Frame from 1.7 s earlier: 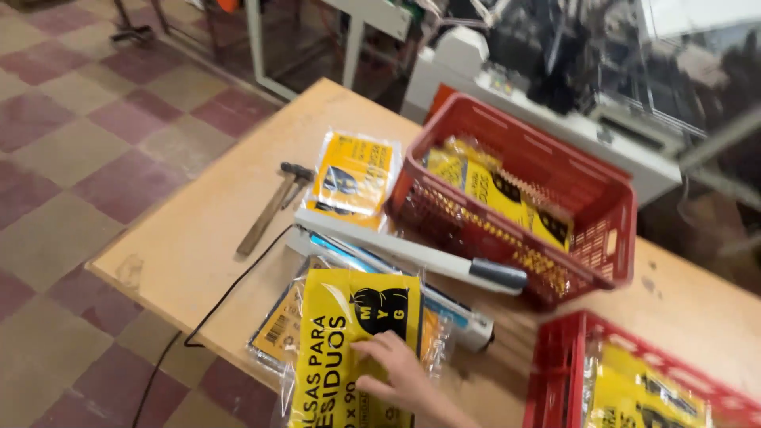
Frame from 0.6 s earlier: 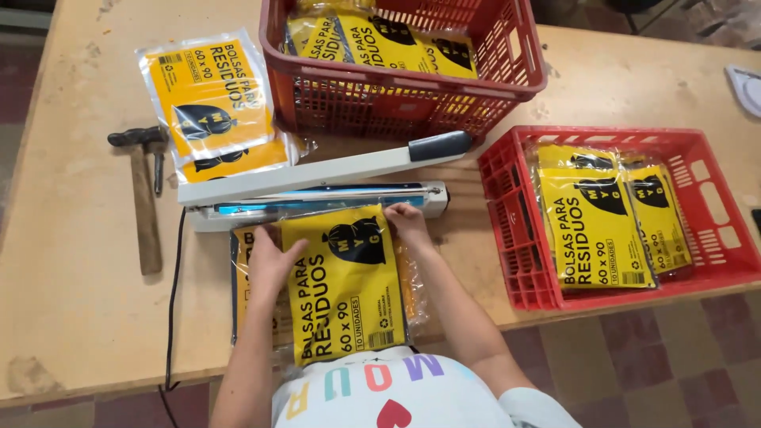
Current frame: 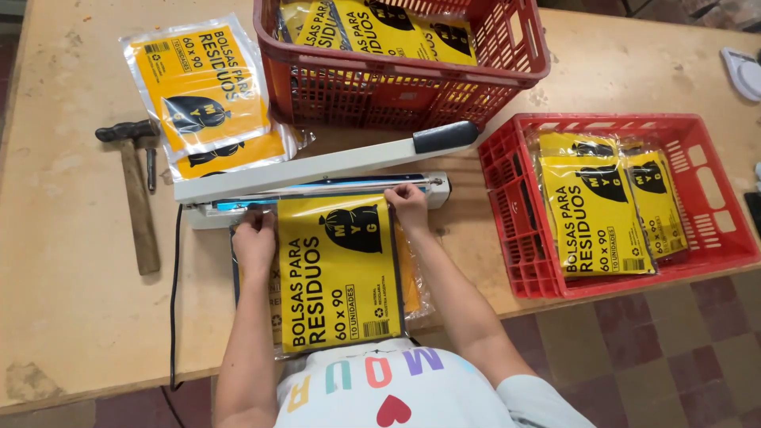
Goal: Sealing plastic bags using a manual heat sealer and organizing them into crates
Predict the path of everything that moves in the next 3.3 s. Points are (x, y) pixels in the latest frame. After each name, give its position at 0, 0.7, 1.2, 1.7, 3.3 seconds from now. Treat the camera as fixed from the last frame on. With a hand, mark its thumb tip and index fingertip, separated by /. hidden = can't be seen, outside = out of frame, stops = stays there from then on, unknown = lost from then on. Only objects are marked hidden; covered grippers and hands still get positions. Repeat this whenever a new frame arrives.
yellow 60x90 trash bag pack: (339, 273) (337, 267) (336, 274) (340, 268) (422, 248)
left hand: (272, 215)/(271, 218) (262, 212)/(268, 215) (278, 217)/(274, 227) (310, 240)/(281, 234) (338, 276)/(335, 279)
right hand: (384, 192)/(387, 193) (327, 146)/(345, 145) (324, 172)/(349, 178) (321, 168)/(347, 165) (480, 253)/(481, 232)

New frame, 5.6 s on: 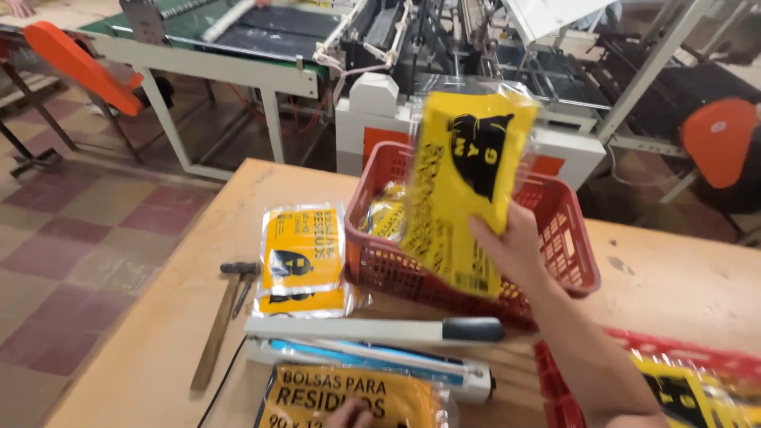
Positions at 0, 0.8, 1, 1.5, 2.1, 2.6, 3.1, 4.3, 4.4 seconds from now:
yellow 60x90 trash bag pack: (466, 190) outside outside outside outside outside outside outside outside
left hand: (372, 413)/(372, 413) (320, 387)/(321, 402) (332, 381)/(331, 393) outside/(373, 402) outside outside (313, 373)/(301, 376) (308, 359)/(310, 380) (309, 360)/(305, 381)
right hand: (468, 220)/(468, 207) (418, 382)/(417, 384) (414, 378)/(419, 377) (410, 387)/(414, 392) (444, 348)/(442, 350) (428, 349)/(431, 350) (420, 378)/(422, 375) (373, 327)/(400, 326) (373, 328)/(396, 342)

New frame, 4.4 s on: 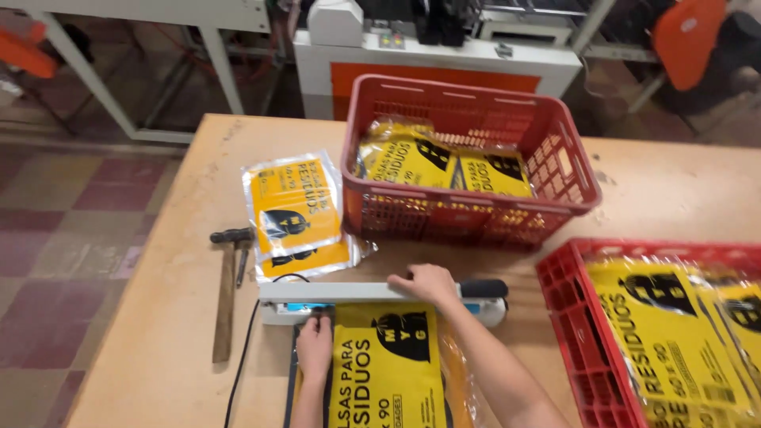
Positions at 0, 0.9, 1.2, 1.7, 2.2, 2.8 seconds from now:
yellow 60x90 trash bag pack: (386, 374) (385, 365) (386, 376) (401, 408) outside (520, 420)
left hand: (323, 317)/(324, 337) (347, 335)/(331, 331) (350, 348)/(346, 349) (364, 377)/(366, 363) (419, 418)/(428, 413) (443, 374)/(451, 371)
right hand: (386, 278)/(409, 286) (387, 277)/(411, 279) (387, 275)/(410, 269) (382, 328)/(376, 292) (424, 424)/(454, 402) (544, 347)/(551, 338)

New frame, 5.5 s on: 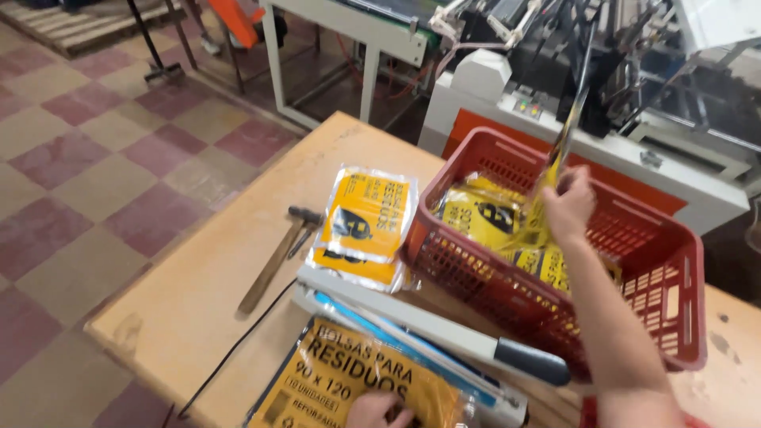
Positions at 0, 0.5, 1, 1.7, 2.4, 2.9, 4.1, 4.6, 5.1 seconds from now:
yellow 60x90 trash bag pack: (549, 184) (419, 394) (382, 423) (368, 414) (368, 415) (361, 421) (365, 412) outside outside
white heat sealer with black-handled lever: (416, 339) (416, 339) (416, 339) (416, 339) (400, 328) (396, 331) (403, 333) (408, 325) (408, 325)
left hand: (413, 411)/(397, 414) (367, 392)/(371, 371) (343, 365)/(341, 380) (353, 321)/(352, 326) (352, 317)/(349, 330) (358, 340)/(355, 348) (349, 376)/(337, 358) (397, 427)/outside (466, 413)/(471, 416)
right hand: (548, 190)/(558, 184) (475, 426)/(488, 394) outside/(432, 425) (456, 373)/(458, 373) (417, 314)/(436, 327) (413, 319)/(433, 337) (430, 341)/(435, 333) outside outside

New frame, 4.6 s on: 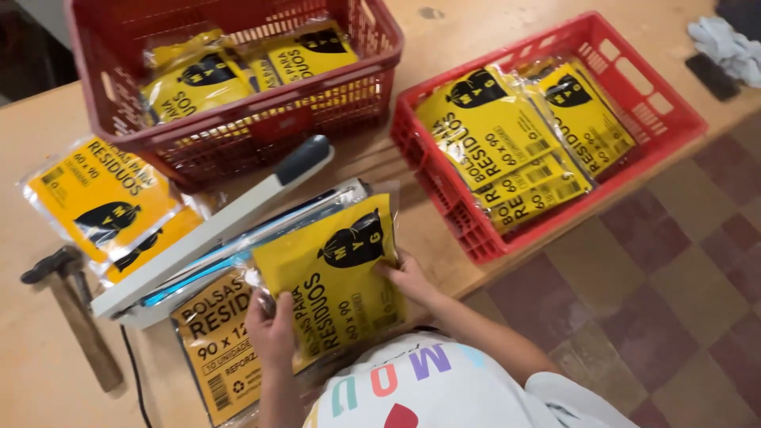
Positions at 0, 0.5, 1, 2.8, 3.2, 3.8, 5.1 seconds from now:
yellow 60x90 trash bag pack: (333, 279) (375, 258) (570, 109) (575, 96) stops
yellow 60x90 trash bag pack: (303, 55) (303, 55) (303, 55) (327, 50) (327, 44) outside (411, 269)
left hand: (287, 293)/(288, 300) (302, 235)/(305, 232) (311, 247)/(315, 245) unknown
right hand: (376, 266)/(372, 251) (440, 241)/(431, 231) (645, 57)/(647, 53) (311, 52)/(311, 36) (308, 49)/(309, 38) outside (412, 246)/(426, 224)

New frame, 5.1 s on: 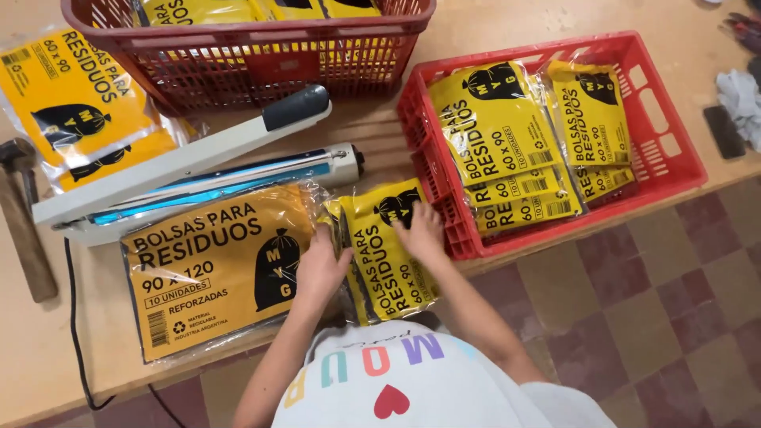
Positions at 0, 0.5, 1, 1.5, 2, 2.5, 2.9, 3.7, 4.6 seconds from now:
yellow 60x90 trash bag pack: (386, 250) (383, 255) (357, 244) (252, 280) (258, 269) (244, 264) (252, 264) (247, 263) (238, 263)
white heat sealer with black-handled lever: (196, 172) (196, 172) (196, 172) (196, 172) (196, 172) (196, 172) (201, 175) (214, 182) (213, 181)
left hand: (354, 254)/(329, 231) (357, 272)/(339, 246) (331, 275)/(304, 231) (202, 261)/(190, 248) (162, 222)/(171, 222) (160, 213)/(170, 217) (160, 210)/(171, 216) (182, 227)/(190, 232) (198, 247)/(199, 258)
right hand: (393, 227)/(412, 209) (383, 222)/(405, 207) (381, 283)/(395, 253) (268, 207)/(282, 199) (296, 180)/(299, 179) (265, 173)/(269, 174) (190, 145)/(226, 141) (210, 162)/(250, 163) (211, 160)/(251, 162)

